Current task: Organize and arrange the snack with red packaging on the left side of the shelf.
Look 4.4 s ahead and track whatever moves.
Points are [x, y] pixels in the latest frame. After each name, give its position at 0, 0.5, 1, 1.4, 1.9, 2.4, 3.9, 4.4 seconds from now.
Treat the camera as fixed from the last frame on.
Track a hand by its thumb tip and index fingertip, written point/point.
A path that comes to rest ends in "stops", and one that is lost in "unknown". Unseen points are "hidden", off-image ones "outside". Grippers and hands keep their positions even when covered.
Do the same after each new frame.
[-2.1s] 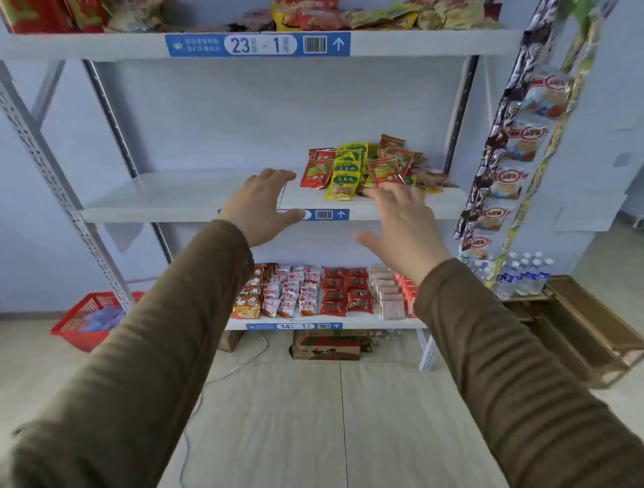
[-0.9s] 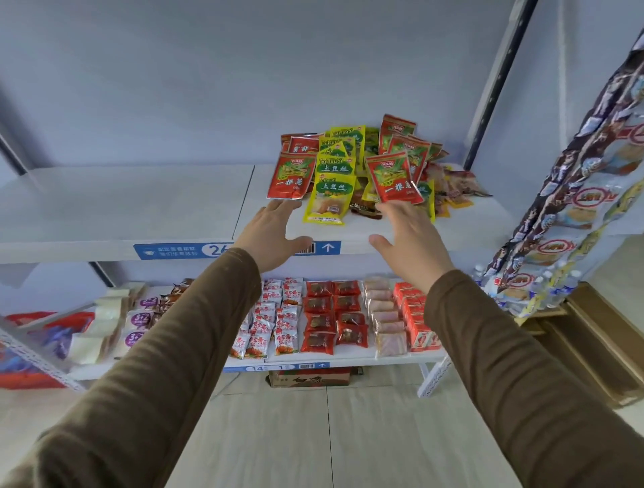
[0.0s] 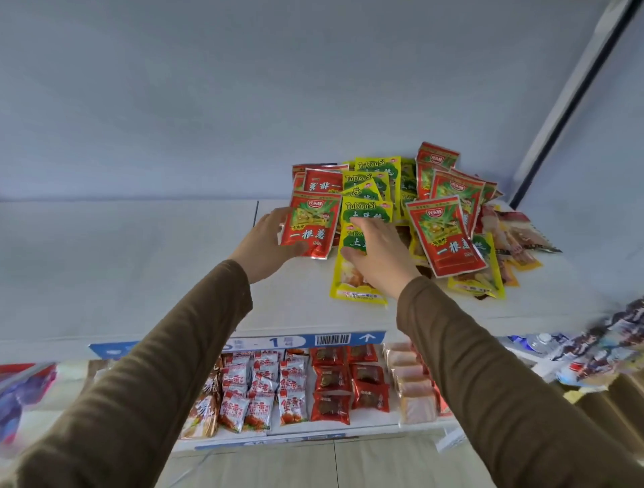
bunch of red snack packets: [314, 212] [314, 212] [313, 213] [313, 213] [281, 195] [241, 193] [36, 213] outside
left hand: [308, 241]/[293, 211] [312, 198]/[285, 191] [325, 197]/[320, 201] [320, 201]/[315, 190] [278, 190]/[281, 191] [240, 188]/[245, 187] [31, 210]/[42, 199] outside
right hand: [343, 245]/[353, 217] [312, 217]/[325, 189] [317, 217]/[336, 186] [317, 210]/[333, 178] [290, 179]/[291, 180] [247, 188]/[253, 179] [29, 197]/[54, 185] outside

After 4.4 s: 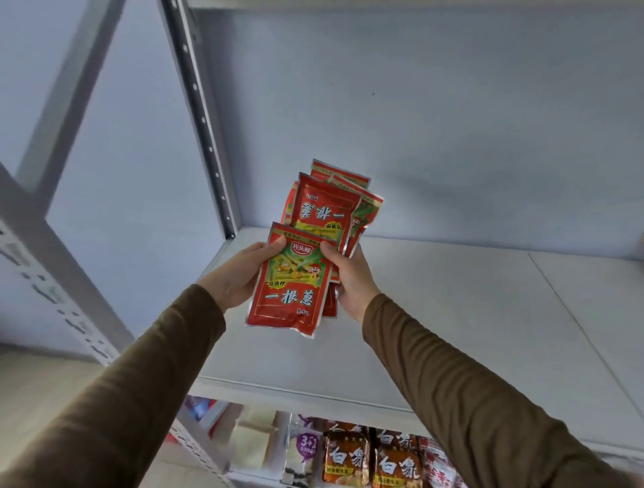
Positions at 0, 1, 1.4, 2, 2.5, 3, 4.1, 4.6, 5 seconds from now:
bunch of red snack packets: [310, 250] [269, 246] [262, 244] [267, 240] [266, 241] [247, 254] [246, 266] [250, 274] [251, 274]
left hand: [289, 244]/[292, 253] [265, 235]/[256, 231] [256, 236]/[262, 236] [254, 235]/[265, 240] [250, 232]/[262, 238] [252, 240]/[247, 239] [256, 249]/[243, 241] [259, 253]/[245, 241] [251, 240]/[230, 223]
right hand: [319, 244]/[325, 235] [275, 231]/[284, 230] [295, 218]/[287, 224] [312, 219]/[304, 223] [312, 221]/[302, 226] [281, 224]/[261, 241] [258, 245]/[280, 233] [271, 248]/[284, 246] [292, 243]/[293, 242]

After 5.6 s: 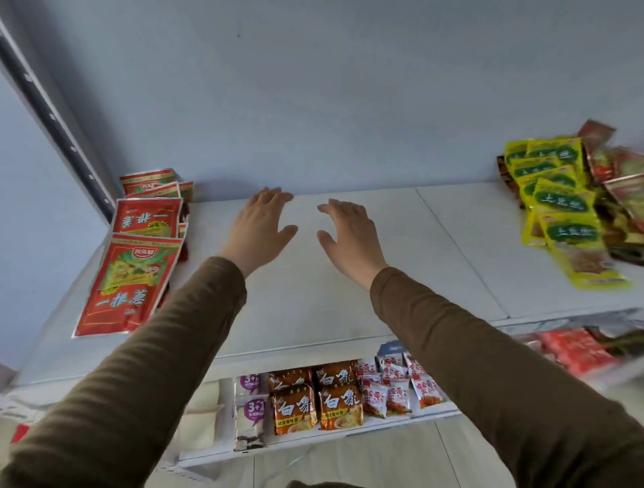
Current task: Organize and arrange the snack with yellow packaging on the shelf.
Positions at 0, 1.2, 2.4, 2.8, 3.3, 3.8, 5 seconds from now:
bunch of yellow snack packets: [563, 211] [563, 211] [572, 185] [546, 186] [534, 183] [553, 175] [530, 193]
left hand: [294, 225]/[287, 195] [560, 235]/[522, 197] [582, 203]/[556, 184] [558, 201]/[528, 185] [544, 197]/[520, 188] [540, 189]/[553, 191] [500, 180]/[498, 178]
right hand: [322, 230]/[325, 207] [562, 232]/[584, 195] [574, 184]/[571, 181] [591, 159]/[560, 162] [568, 165]/[565, 144] [534, 170]/[539, 147] [534, 179]/[525, 173]

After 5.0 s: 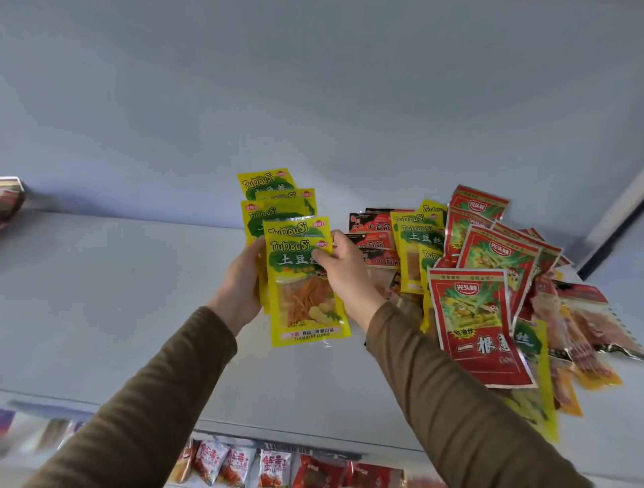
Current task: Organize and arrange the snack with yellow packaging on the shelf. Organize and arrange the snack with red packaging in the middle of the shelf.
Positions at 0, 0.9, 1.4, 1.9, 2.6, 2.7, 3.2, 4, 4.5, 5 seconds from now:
bunch of yellow snack packets: [295, 262] [148, 261] outside outside outside outside outside hidden hidden hidden
left hand: [270, 240]/[287, 237] [161, 264]/[161, 240] outside outside outside outside [114, 262]/[124, 232] [345, 328]/[350, 287] [460, 325]/[425, 277] [492, 301]/[447, 245]
right hand: [316, 246]/[318, 236] [165, 253]/[186, 232] [2, 250]/[37, 230] outside/[32, 230] outside/[43, 234] outside/[53, 234] [132, 283]/[157, 254] [370, 334]/[380, 302] [495, 298]/[539, 272] [533, 258]/[551, 241]

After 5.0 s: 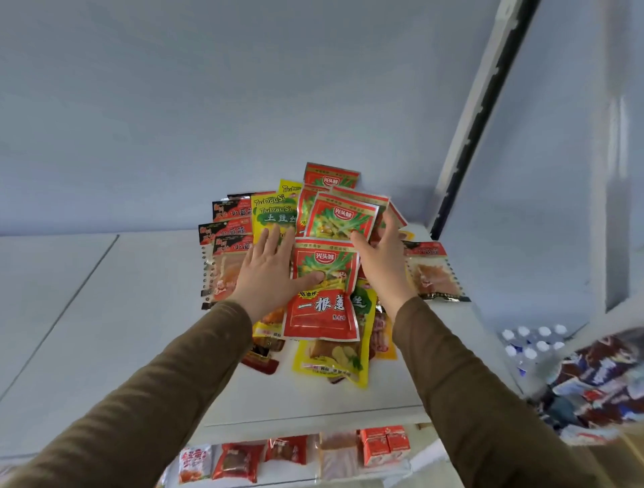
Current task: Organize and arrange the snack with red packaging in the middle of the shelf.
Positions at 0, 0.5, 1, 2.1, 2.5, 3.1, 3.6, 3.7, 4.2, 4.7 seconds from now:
bunch of red snack packets: [328, 257] [330, 244] [289, 239] [261, 236] [274, 231] [254, 234] [259, 233] [256, 234] [265, 231] [225, 247]
left hand: [324, 271]/[290, 223] [326, 236]/[301, 218] [292, 242]/[290, 229] [258, 230]/[259, 227] [250, 197]/[268, 205] [261, 230]/[257, 228] [268, 228]/[259, 227] [266, 229]/[257, 227] [244, 207]/[256, 216] [232, 241]/[231, 227]
right hand: [350, 226]/[377, 207] [330, 226]/[339, 212] [286, 208]/[304, 201] [359, 163]/[382, 138] [275, 219]/[289, 197] [367, 224]/[389, 219] [368, 204]/[373, 189] [377, 183]/[391, 173] [269, 228]/[288, 205] [219, 256]/[244, 203]

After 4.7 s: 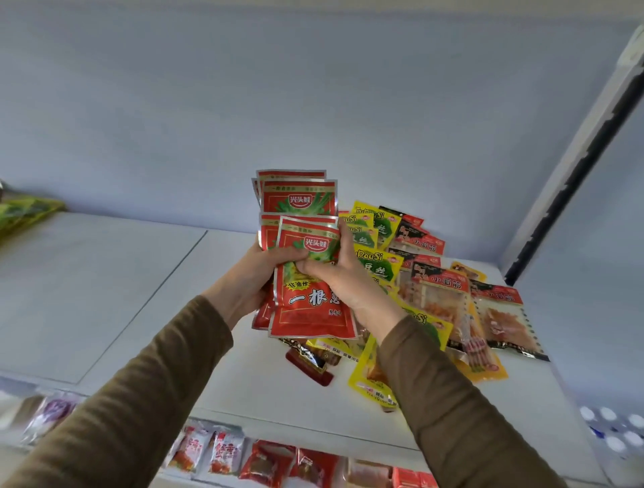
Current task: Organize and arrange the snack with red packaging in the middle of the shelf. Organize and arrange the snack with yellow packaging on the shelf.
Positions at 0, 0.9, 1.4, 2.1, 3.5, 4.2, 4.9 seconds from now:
bunch of red snack packets: [304, 257] [132, 262] [76, 256] [67, 262] [71, 234] [71, 234] hidden
left hand: [312, 252]/[310, 239] [55, 251]/[67, 243] [13, 238]/[13, 222] outside [24, 257]/[40, 220] [188, 322]/[209, 278] [295, 309]/[308, 268]
right hand: [298, 264]/[326, 219] [57, 254]/[104, 242] [25, 230]/[45, 233] outside/[21, 217] [32, 257]/[61, 230] [206, 329]/[235, 293] [338, 321]/[366, 291]

